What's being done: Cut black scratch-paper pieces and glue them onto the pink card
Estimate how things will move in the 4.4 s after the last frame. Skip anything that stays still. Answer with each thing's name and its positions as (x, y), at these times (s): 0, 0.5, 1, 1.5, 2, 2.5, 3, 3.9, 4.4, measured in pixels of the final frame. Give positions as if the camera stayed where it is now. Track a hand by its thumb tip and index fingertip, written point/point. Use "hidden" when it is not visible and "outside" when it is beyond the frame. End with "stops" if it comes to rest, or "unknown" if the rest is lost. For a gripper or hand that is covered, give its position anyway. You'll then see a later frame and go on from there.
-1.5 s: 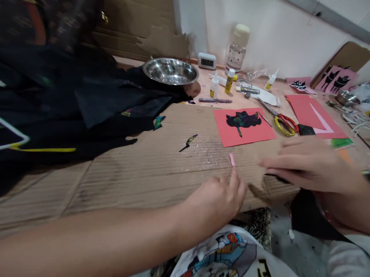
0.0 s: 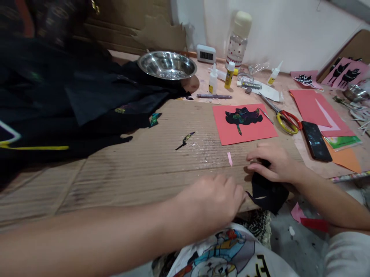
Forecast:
black scratch-paper piece: (268, 189) (291, 218) (301, 230) (267, 207) (270, 200) (246, 175) (241, 165) (238, 163) (237, 165)
left hand: (240, 194)/(228, 198) (268, 161)/(276, 168) (290, 227)/(286, 210) (271, 220)/(263, 221) (252, 218)/(254, 186) (226, 207)/(231, 197) (243, 212)/(244, 189) (240, 207)/(250, 187) (242, 207)/(250, 186)

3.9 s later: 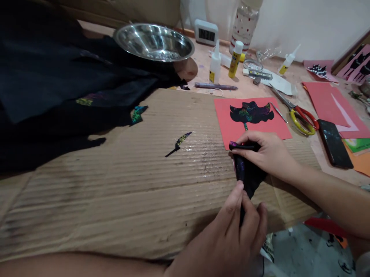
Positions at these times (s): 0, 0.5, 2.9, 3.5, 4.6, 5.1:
black scratch-paper piece: (247, 172) (245, 174) (241, 162) (243, 171) (242, 168) (242, 167)
right hand: (229, 150)/(231, 149) (226, 149)/(227, 148) (247, 178)/(226, 162) (256, 170)/(229, 159) (254, 168)/(229, 162) (254, 173)/(229, 170)

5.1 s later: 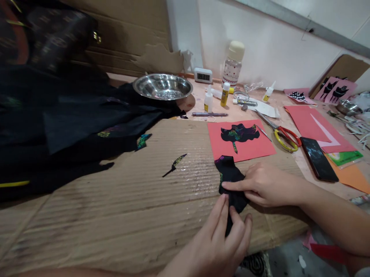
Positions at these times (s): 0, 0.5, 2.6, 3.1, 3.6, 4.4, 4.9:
black scratch-paper piece: (232, 185) (232, 183) (229, 180) (230, 180) (229, 181) (227, 166) (235, 147)
right hand: (243, 190)/(220, 188) (242, 189)/(220, 189) (240, 191)/(218, 190) (240, 187)/(219, 185) (242, 191)/(219, 192) (234, 179)/(224, 180) (235, 164)/(226, 157)

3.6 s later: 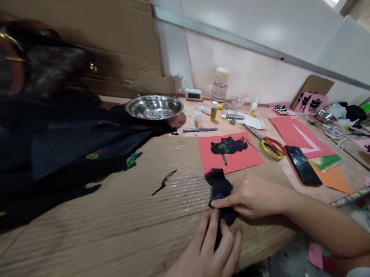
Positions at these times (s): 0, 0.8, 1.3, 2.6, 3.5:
black scratch-paper piece: (220, 194) (217, 179) (222, 160) (217, 155) (217, 152)
small pink paper strip: hidden hidden (219, 175) (218, 159) (220, 157)
left hand: (227, 255)/(238, 232) (218, 195)/(224, 200) (213, 158)/(203, 159) unknown
right hand: (232, 203)/(210, 206) (223, 191)/(215, 193) (222, 176)/(215, 170) (221, 153)/(219, 151) (222, 150)/(220, 152)

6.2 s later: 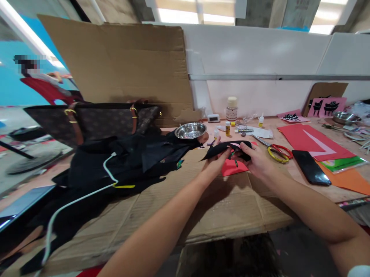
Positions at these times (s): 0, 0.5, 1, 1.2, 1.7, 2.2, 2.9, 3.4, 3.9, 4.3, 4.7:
black scratch-paper piece: (227, 147) (236, 146) (235, 145) (235, 144) (226, 143) (230, 147) (219, 140) (212, 135) (216, 136) (220, 140) (226, 145)
small pink paper strip: (235, 145) (237, 144) (237, 145) (237, 145) (230, 147) (230, 150) (214, 141) (208, 136) (217, 143) (223, 148) (227, 149)
scissors with red and yellow handles: (272, 149) (272, 149) (272, 149) (272, 149) (272, 149) (272, 149) hidden hidden (252, 136) (238, 148) (242, 146)
left hand: (232, 146)/(230, 140) (239, 164)/(241, 162) (250, 183)/(256, 182) (245, 173)/(252, 170) (237, 149)/(231, 144) (230, 143)/(229, 153) (213, 134)/(215, 138) (208, 133)/(208, 134) (218, 135)/(217, 142) (222, 140)/(222, 148) (224, 143)/(226, 147)
right hand: (239, 143)/(237, 146) (239, 142)/(238, 140) (240, 142)/(241, 141) (241, 142)/(241, 141) (234, 148)/(234, 144) (230, 149)/(230, 153) unknown

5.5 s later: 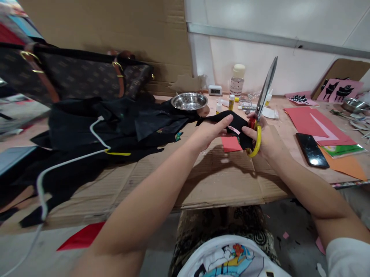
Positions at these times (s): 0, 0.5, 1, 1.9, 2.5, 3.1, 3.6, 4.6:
black scratch-paper piece: (234, 123) (211, 106) (191, 94) (207, 101) (208, 101) (204, 98) (203, 96) (200, 105)
small pink paper strip: (234, 130) (215, 111) (200, 95) (219, 107) (219, 109) (216, 107) (213, 105) (207, 115)
scissors with red and yellow handles: (257, 117) (264, 116) (235, 135) (236, 134) (236, 134) (236, 134) (236, 136) (233, 141)
left hand: (235, 116)/(233, 117) (213, 101)/(212, 103) (195, 88)/(195, 93) (217, 102)/(209, 100) (217, 103)/(210, 101) (214, 101)/(208, 101) (210, 96)/(208, 98) (205, 104)/(204, 106)
right hand: (241, 128)/(250, 119) (269, 114)/(248, 118) (246, 134)/(224, 149) (241, 134)/(226, 140) (239, 133)/(227, 142) (236, 135)/(227, 141) (237, 138)/(227, 143) (235, 144)/(222, 149)

